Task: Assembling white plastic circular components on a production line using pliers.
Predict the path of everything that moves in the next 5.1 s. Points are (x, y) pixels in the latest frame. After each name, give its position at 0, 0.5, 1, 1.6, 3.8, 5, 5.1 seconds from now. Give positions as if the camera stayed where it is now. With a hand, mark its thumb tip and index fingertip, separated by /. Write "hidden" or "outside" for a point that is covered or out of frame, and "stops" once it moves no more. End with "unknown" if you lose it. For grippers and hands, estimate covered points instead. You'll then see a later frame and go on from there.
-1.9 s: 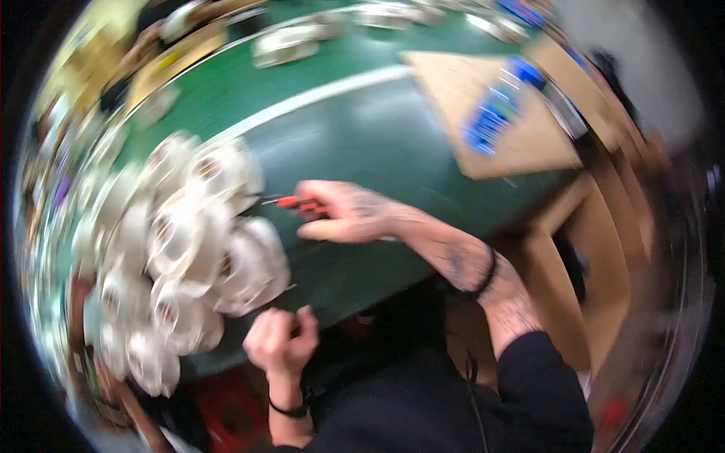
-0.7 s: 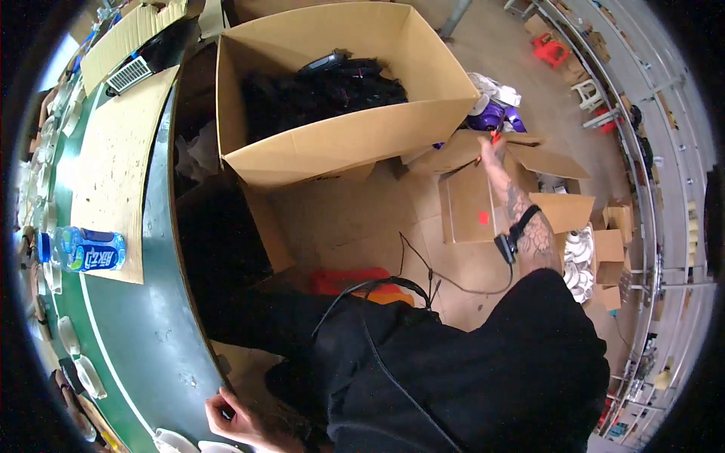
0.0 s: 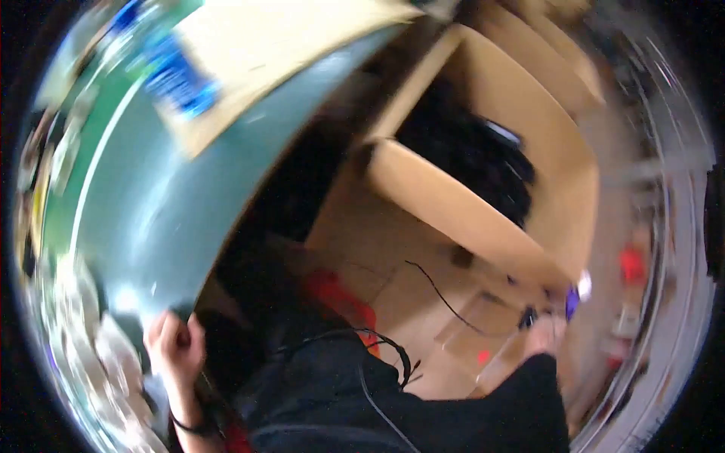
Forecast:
white plastic circular housing: hidden hidden hidden hidden (606, 15) (143, 320) (146, 318)
left hand: (189, 316)/(181, 341) (214, 331)/(202, 347) (211, 328)/(201, 341) (216, 323)/(204, 332) (199, 338)/(182, 319) (141, 368)/(140, 302) (141, 361)/(138, 303)
right hand: (547, 165)/(540, 161) (434, 107)/(425, 100) (492, 127)/(480, 109) (421, 170)/(407, 151) (656, 143)/(675, 105) (95, 209)/(92, 189) (110, 208)/(106, 189)

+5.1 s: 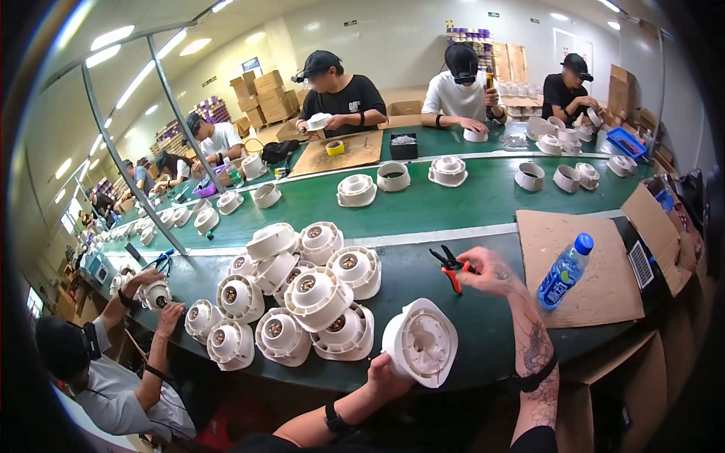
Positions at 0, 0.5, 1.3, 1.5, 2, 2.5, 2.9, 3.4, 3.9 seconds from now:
orange-handled pliers: (454, 268) (457, 261) (464, 256) (466, 262) (462, 336) (442, 336) (435, 339) (436, 337) (457, 324)
white plastic circular housing: (421, 343) (397, 330) (424, 340) (422, 343) (420, 354) (417, 354) (417, 354) (418, 353) (423, 343)
left hand: (388, 354)/(415, 328) (349, 330)/(385, 311) (429, 371)/(400, 308) (431, 375)/(398, 317) (432, 386)/(394, 328) (432, 385)/(392, 329) (431, 384)/(390, 328) (430, 383)/(394, 328) (424, 375)/(406, 312)
right hand: (463, 274)/(463, 258) (442, 287)/(452, 278) (451, 276)/(459, 261) (456, 282)/(463, 264) (476, 323)/(462, 307) (456, 320)/(443, 302) (449, 325)/(437, 307) (449, 322)/(438, 306) (471, 310)/(468, 299)

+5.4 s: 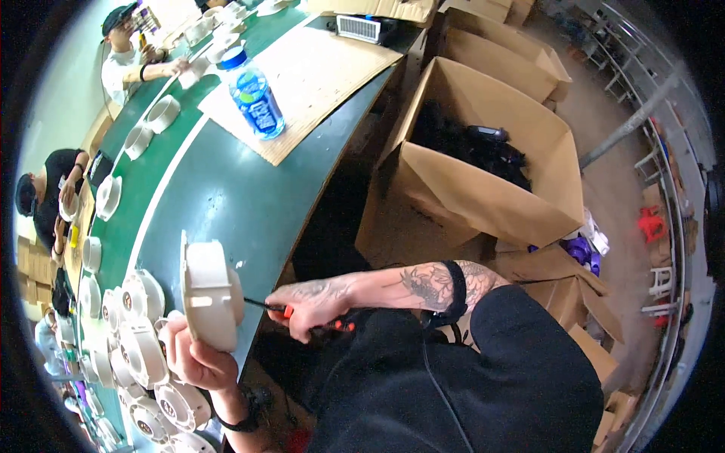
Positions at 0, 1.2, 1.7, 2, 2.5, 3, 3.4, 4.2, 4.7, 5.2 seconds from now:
orange-handled pliers: (290, 313) (315, 324) (303, 295) (299, 314) (305, 291) (228, 266) (218, 282) (218, 279) (224, 260) (220, 280)
white plastic circular housing: (211, 294) (228, 296) (237, 276) (225, 286) (229, 291) (233, 289) (235, 285) (229, 293) (211, 304) (231, 292)
left hand: (192, 327)/(205, 318) (249, 321)/(213, 306) (205, 337)/(216, 296) (186, 317)/(197, 294) (188, 315)/(200, 296) (192, 312)/(203, 291) (194, 310)/(203, 289) (193, 308)/(197, 283) (188, 327)/(186, 300) (194, 307)/(202, 284)
right hand: (302, 341)/(289, 324) (312, 335)/(299, 313) (323, 323)/(298, 311) (323, 341)/(301, 331) (313, 299)/(291, 279) (211, 238)/(208, 236) (203, 255)/(189, 256) (208, 252)/(188, 258) (239, 237)/(200, 245) (210, 252)/(191, 259)

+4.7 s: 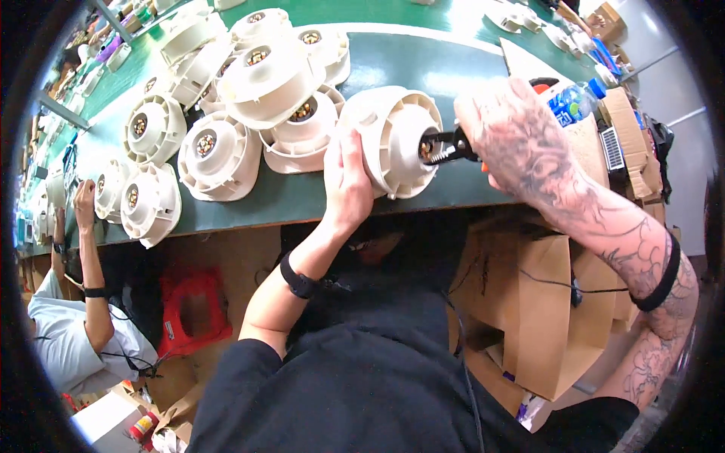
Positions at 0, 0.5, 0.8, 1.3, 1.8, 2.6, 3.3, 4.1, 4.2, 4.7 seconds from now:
orange-handled pliers: (467, 143) (449, 148) (440, 150) (469, 172) (435, 266) hidden hidden (511, 214) (510, 187) (464, 162)
white plastic circular housing: (392, 142) (403, 155) (397, 158) (405, 125) (426, 195) (447, 259) (456, 261) (416, 146) (412, 151) (402, 160)
left hand: (351, 126)/(362, 108) (362, 121)/(382, 117) (351, 125)/(373, 124) (386, 152)/(382, 111) (429, 244)/(428, 215) (418, 348)/(412, 284) (417, 311)/(415, 306) (368, 101)/(390, 107) (368, 107)/(388, 115) (374, 101)/(390, 112)
right hand: (496, 150)/(476, 114) (474, 127)/(459, 108) (472, 131)/(463, 111) (477, 197)/(476, 176) (421, 278)/(405, 237) (421, 299)/(409, 258) (465, 336)/(425, 305) (509, 225)/(527, 194) (521, 201)/(533, 175) (487, 135)/(488, 126)

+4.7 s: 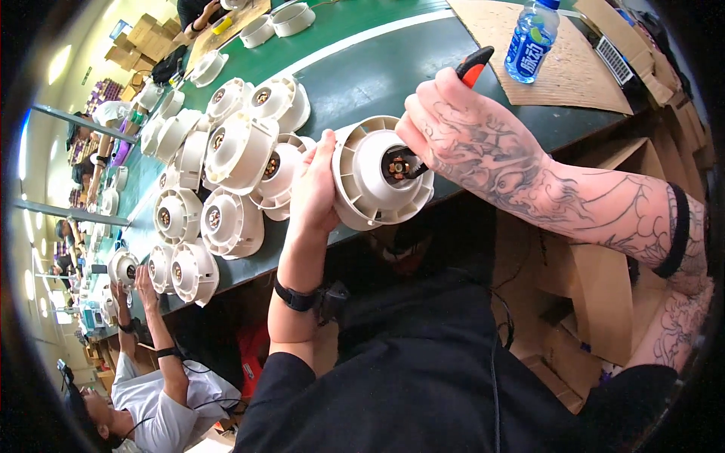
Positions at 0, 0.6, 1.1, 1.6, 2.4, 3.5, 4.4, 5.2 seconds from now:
orange-handled pliers: (424, 156) (425, 155) (458, 183) (444, 100) (462, 130) (439, 253) (435, 276) (437, 243)
white plastic circular housing: (381, 172) (388, 163) (360, 145) (359, 155) (358, 169) (371, 186) (418, 196) (420, 247)
left hand: (330, 131)/(354, 132) (335, 123)/(360, 126) (294, 160)/(321, 150) (296, 152)/(322, 141) (297, 179)/(322, 159) (316, 202)/(335, 174) (318, 229)/(343, 159) (404, 338)/(389, 277)
right hand: (439, 117)/(432, 109) (447, 129)/(444, 115) (458, 208)/(465, 180) (446, 114)/(460, 85) (461, 167)/(445, 155) (438, 294)/(423, 284) (424, 301)/(419, 278) (432, 300)/(423, 245)

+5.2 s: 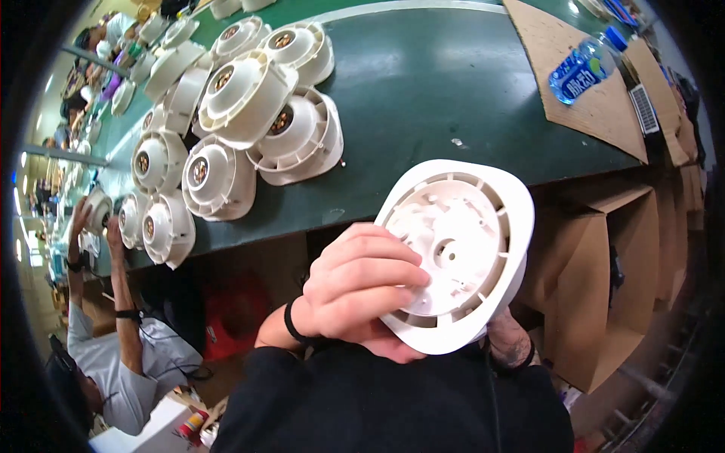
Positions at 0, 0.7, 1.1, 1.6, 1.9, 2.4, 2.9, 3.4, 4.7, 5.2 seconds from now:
orange-handled pliers: (446, 242) (455, 209) (462, 138) (492, 86) (492, 82) (473, 177) (501, 248) (507, 189) (464, 185) (485, 267)
white plastic circular housing: (453, 256) (369, 156) (381, 141) (387, 155) (390, 149) (361, 124) (386, 170) (371, 151) (343, 135) (376, 196)
left hand: (419, 353)/(414, 284) (311, 192)/(339, 151) (295, 111)/(350, 98) (321, 97)/(379, 114) (328, 90)/(382, 113) (324, 144)/(341, 107) (344, 239)/(321, 154) (260, 107)/(350, 96) (285, 141)/(319, 108) (336, 268)/(357, 147)
right hand: (428, 299)/(430, 241) (472, 243)/(481, 205) (508, 148)/(496, 110) (476, 118)/(467, 106) (481, 127)/(473, 100) (470, 224)/(491, 209) (497, 270)/(505, 238) (532, 197)/(543, 152) (473, 227)/(490, 183) (487, 308)/(486, 261)

